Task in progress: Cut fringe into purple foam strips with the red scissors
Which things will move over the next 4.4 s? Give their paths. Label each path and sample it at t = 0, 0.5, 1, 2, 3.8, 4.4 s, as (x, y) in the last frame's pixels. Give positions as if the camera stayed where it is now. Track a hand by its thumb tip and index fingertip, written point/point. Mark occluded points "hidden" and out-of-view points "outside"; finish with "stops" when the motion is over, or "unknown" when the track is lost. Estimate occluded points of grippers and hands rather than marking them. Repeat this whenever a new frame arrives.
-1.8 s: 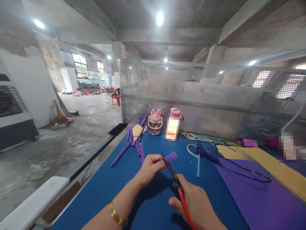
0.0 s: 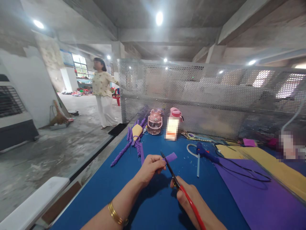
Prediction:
right hand: (175, 191)/(171, 192) (182, 183)/(172, 194) (180, 185)/(172, 192) (179, 184)/(172, 192) unknown

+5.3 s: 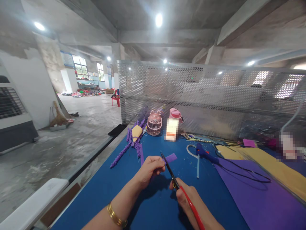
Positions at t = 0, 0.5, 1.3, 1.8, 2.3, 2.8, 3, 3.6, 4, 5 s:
purple foam strip: (169, 158) (168, 157) (163, 152) (165, 153) (167, 157) (169, 160) (169, 160) (169, 159) (169, 159) (166, 154)
left hand: (165, 162)/(164, 170) (164, 160)/(163, 168) (163, 155)/(162, 163) (163, 157)/(163, 164) (164, 160)/(164, 168) (166, 163)/(166, 171) (166, 163)/(165, 171) (165, 163)/(165, 171) (165, 163)/(165, 170) (163, 159)/(163, 166)
right hand: (177, 189)/(170, 195) (174, 190)/(171, 195) (178, 187)/(173, 189) (169, 196)/(173, 187) (170, 195)/(173, 189) (177, 187)/(172, 193) (177, 188)/(172, 194) (179, 186)/(173, 194) (179, 186)/(173, 194) (180, 189)/(173, 194)

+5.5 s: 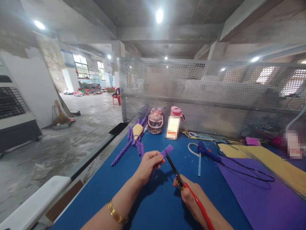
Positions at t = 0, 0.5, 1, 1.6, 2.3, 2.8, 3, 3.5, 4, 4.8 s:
purple foam strip: (166, 151) (168, 154) (169, 155) stops
left hand: (164, 155)/(164, 163) (165, 157)/(165, 165) (166, 159)/(167, 166) (166, 159)/(166, 166) (166, 159)/(167, 166) (167, 161)/(166, 166) (166, 161)/(166, 166) (165, 161)/(166, 167) (165, 161)/(166, 167) (166, 163)/(166, 168)
right hand: (182, 187)/(175, 190) (171, 200)/(174, 185) (170, 194)/(175, 184) (171, 191)/(175, 184) stops

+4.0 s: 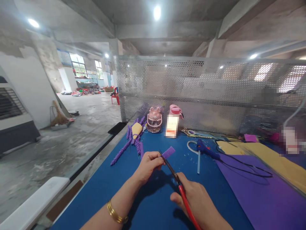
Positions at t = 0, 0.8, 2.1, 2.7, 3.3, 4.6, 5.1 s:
right hand: (167, 191)/(174, 183) (169, 189)/(174, 184) (168, 190)/(174, 184) (180, 185)/(173, 191) (173, 193)/(171, 189) (180, 186)/(174, 192) (180, 186)/(174, 193)

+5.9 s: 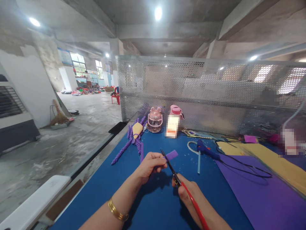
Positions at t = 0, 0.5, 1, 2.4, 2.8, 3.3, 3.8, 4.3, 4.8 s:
red-handled scissors: (181, 183) (181, 183) (181, 183) (182, 180) (185, 177) (185, 176) (184, 177) (183, 178) (182, 179)
purple foam strip: (170, 156) (170, 156) (170, 156) (161, 147) stops
left hand: (168, 160)/(167, 167) (167, 160)/(166, 167) (167, 160)/(166, 167) (159, 150)/(161, 155) (163, 152)/(164, 156) (162, 150)/(162, 153) (163, 151)/(162, 154) (162, 151)/(162, 150) (162, 149)/(161, 152)
right hand: (179, 185)/(174, 192) (178, 186)/(175, 192) (177, 186)/(175, 191) (177, 185)/(175, 187) (181, 177)/(177, 184) (179, 175)/(178, 184) (176, 177)/(178, 183) (175, 178)/(178, 184) (174, 180)/(177, 183)

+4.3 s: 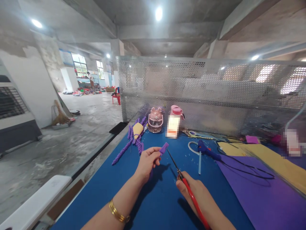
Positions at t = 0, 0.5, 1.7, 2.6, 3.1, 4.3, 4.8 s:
red-handled scissors: (184, 179) (183, 180) (183, 182) (183, 185) stops
purple foam strip: (163, 149) (163, 148) (170, 149) (172, 152) stops
left hand: (162, 152)/(163, 151) (162, 149)/(162, 152) (166, 152)/(166, 156) (167, 154)/(165, 161) (168, 155)/(165, 162) stops
right hand: (176, 178)/(178, 185) (175, 181)/(177, 184) (173, 188)/(178, 184) (169, 193)/(177, 182) (171, 187)/(176, 181) (174, 191)/(176, 184) (169, 192)/(175, 181)

